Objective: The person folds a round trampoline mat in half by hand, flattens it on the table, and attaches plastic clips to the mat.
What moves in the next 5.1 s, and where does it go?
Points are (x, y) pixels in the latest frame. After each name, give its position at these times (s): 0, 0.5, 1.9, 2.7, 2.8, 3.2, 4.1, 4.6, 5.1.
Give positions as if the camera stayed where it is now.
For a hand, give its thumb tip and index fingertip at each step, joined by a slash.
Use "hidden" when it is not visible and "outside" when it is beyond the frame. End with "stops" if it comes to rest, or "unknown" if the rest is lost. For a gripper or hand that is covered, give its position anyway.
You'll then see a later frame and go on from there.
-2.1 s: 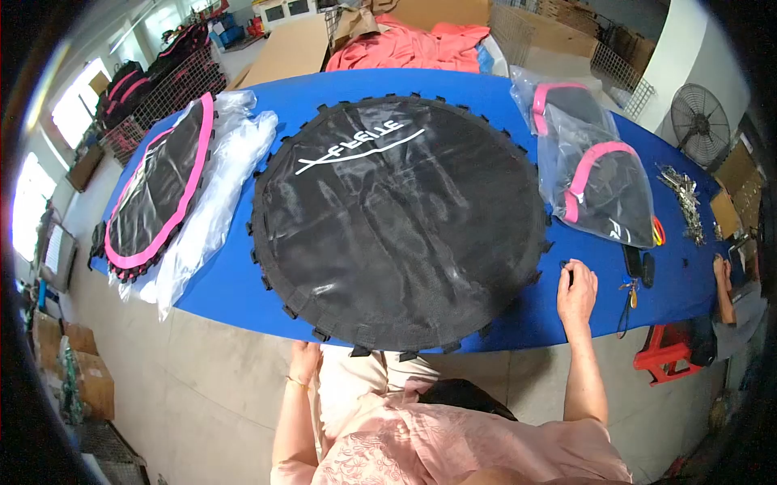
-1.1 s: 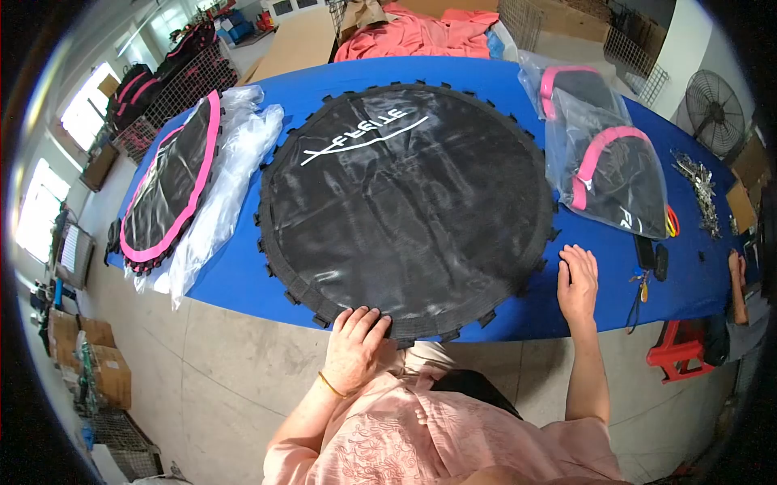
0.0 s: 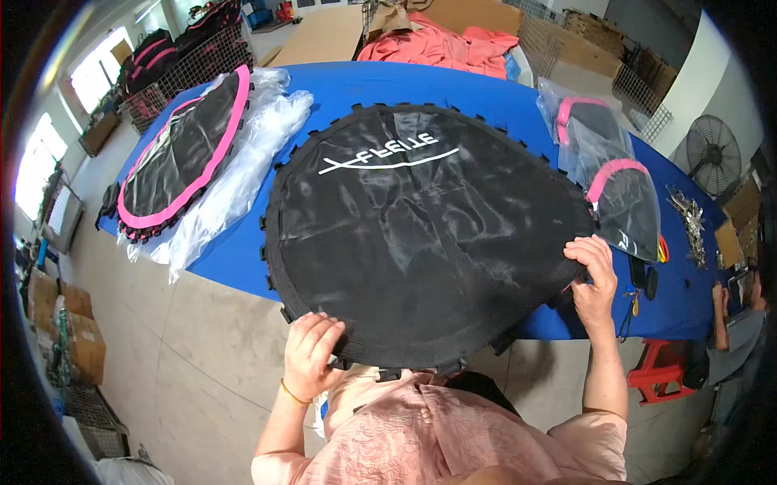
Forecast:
round black trampoline mat with pink trim: (419, 233) (409, 226) (405, 192) (415, 205) (410, 204) (406, 199) (420, 205) (412, 206) (408, 205)
left hand: (350, 354)/(342, 327) (269, 325)/(253, 302) (263, 206)/(253, 202) (276, 212)/(260, 210) (300, 213)/(285, 195) (451, 250)/(446, 215) (420, 244)/(402, 214) (421, 245)/(405, 216) (313, 233)/(296, 212)
right hand: (572, 270)/(571, 253) (621, 222)/(625, 204) (484, 216)/(487, 196) (487, 231)/(491, 209) (486, 232)/(488, 209) (487, 232)/(486, 210) (447, 226)/(452, 200) (516, 213)/(526, 193) unknown

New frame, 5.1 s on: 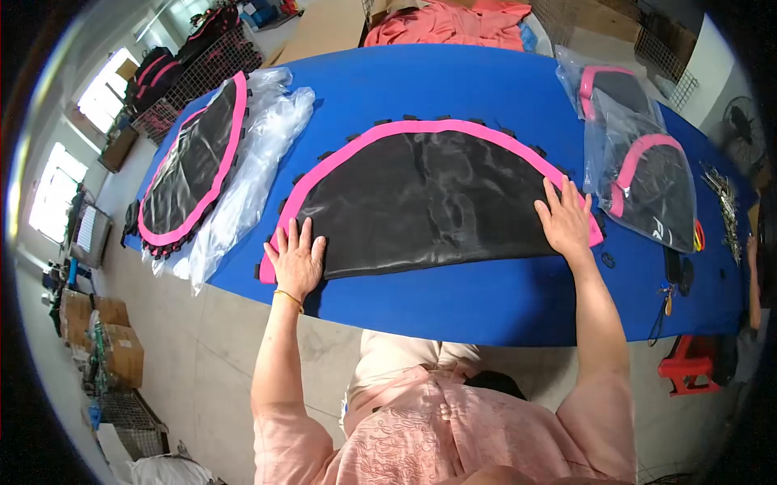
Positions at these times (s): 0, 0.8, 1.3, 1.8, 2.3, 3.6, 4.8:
round black trampoline mat with pink trim: (425, 196) (458, 211) (471, 218) (453, 210) (428, 213) (437, 235) (457, 244)
left hand: (321, 239)/(304, 219) (317, 251)/(303, 228) (381, 264)/(372, 231) (438, 290)/(444, 260) (440, 287)/(444, 262) (462, 302)/(462, 276) (479, 198)/(466, 169)

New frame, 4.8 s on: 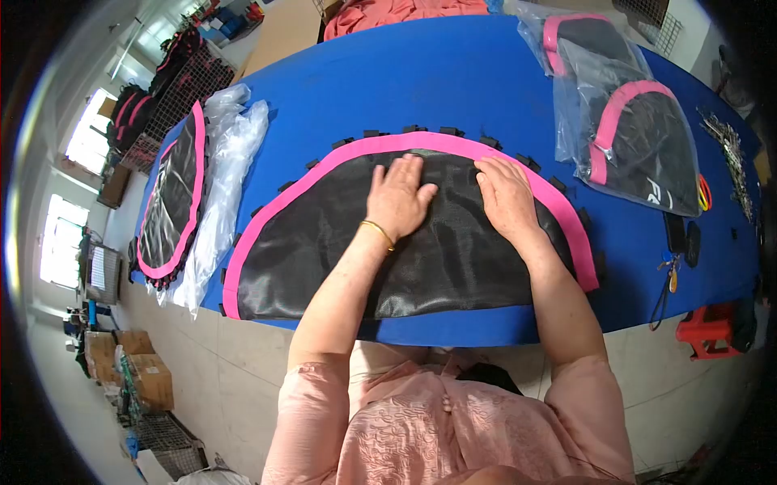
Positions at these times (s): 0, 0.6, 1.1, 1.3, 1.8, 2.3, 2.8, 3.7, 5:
round black trampoline mat with pink trim: (413, 240) (394, 224) (417, 227) (411, 228) (406, 229) (397, 229) (388, 233) (378, 231) (356, 232)
small black plastic ring clip: hidden hidden hidden hidden (383, 215) (404, 265) (390, 273) hidden (297, 238)
left hand: (432, 187)/(416, 156) (479, 205)/(475, 173) (406, 180)/(394, 156) (366, 199)/(357, 176) (392, 250)/(382, 217) (410, 306)/(404, 270) (403, 314)/(391, 277) (293, 271)/(276, 251) (250, 252)/(248, 257)
right hand: (482, 176)/(480, 162) (506, 157)/(502, 146) (507, 156)/(504, 147) (504, 157)/(501, 148) (500, 160)/(498, 152) (498, 161)/(497, 152) (497, 162)/(495, 153) (497, 163)/(495, 154) (448, 156)/(447, 144)

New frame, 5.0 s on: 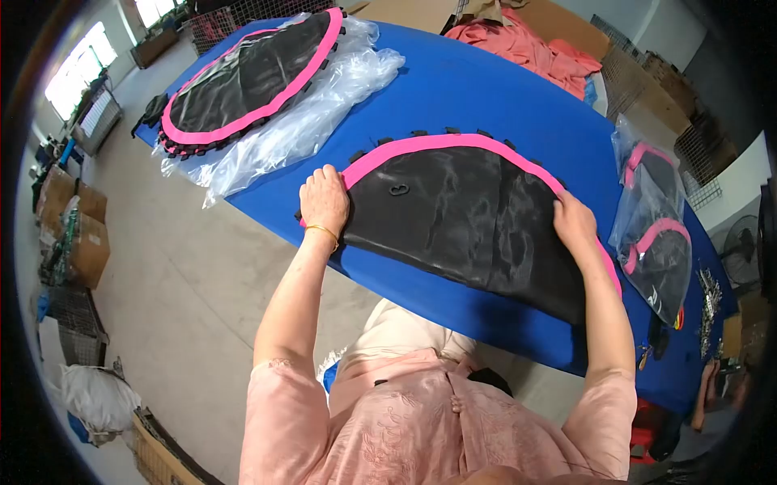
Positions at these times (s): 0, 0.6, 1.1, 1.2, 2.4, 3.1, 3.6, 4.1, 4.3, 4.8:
round black trampoline mat with pink trim: (467, 216) (449, 223) (437, 216) (437, 214) (480, 208) (486, 218) (488, 219) (487, 221) (482, 223) (490, 220)
right hand: (558, 201)/(559, 192) (405, 153)/(391, 122) (405, 138)/(395, 108) (418, 139)/(411, 110) (371, 149)/(363, 123) (522, 151)/(521, 123) (514, 179)/(507, 150) (506, 171)/(498, 141) (494, 178)/(482, 148) (415, 209)/(393, 183)

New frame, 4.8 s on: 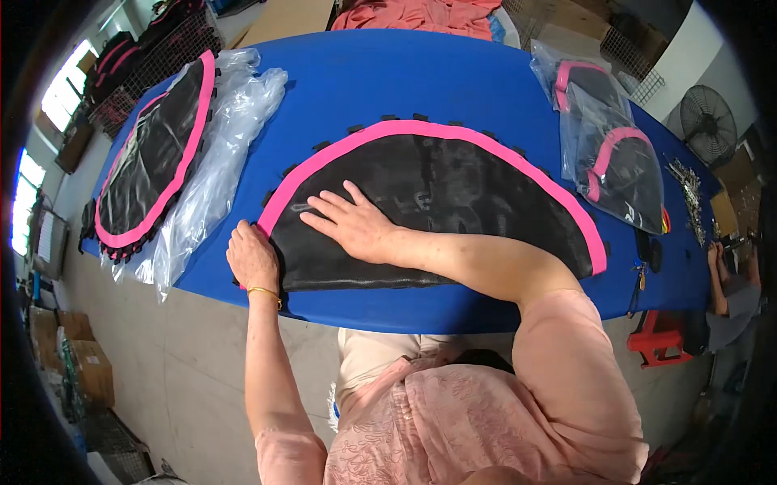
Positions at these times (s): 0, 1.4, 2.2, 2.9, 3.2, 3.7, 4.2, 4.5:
right hand: (340, 227)/(307, 212) (418, 214)/(384, 194) (414, 236)/(379, 215) (421, 240)/(388, 221) (377, 243)/(340, 223) (495, 241)/(466, 216) (519, 185)/(502, 154) (469, 178)/(451, 147)

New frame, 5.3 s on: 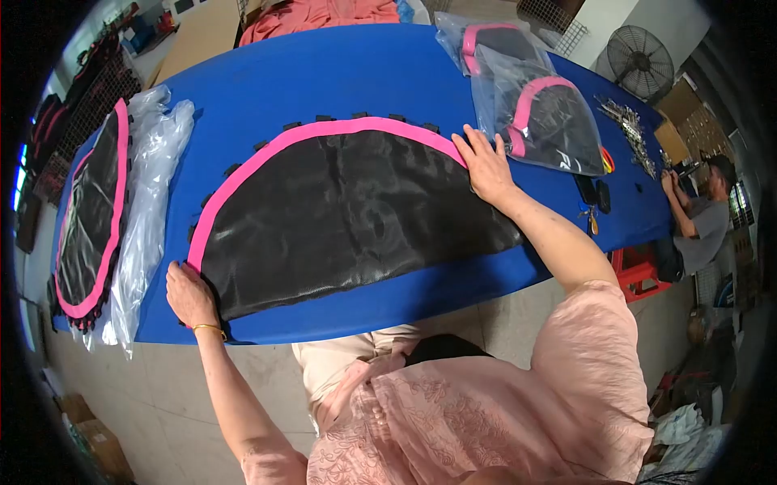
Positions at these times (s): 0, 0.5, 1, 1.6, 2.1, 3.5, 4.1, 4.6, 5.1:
round black trampoline mat with pink trim: (352, 206) (346, 209) (346, 207) (339, 202) (318, 219) (350, 206) (370, 203) (368, 200) (359, 204)
right hand: (478, 166)/(457, 135) (418, 130)/(396, 101) (348, 122)/(326, 101) (258, 241)/(222, 238) (255, 177)/(229, 160) (385, 175)/(359, 148) (489, 179)/(473, 147) (491, 194)/(470, 161) (412, 187)/(384, 156)

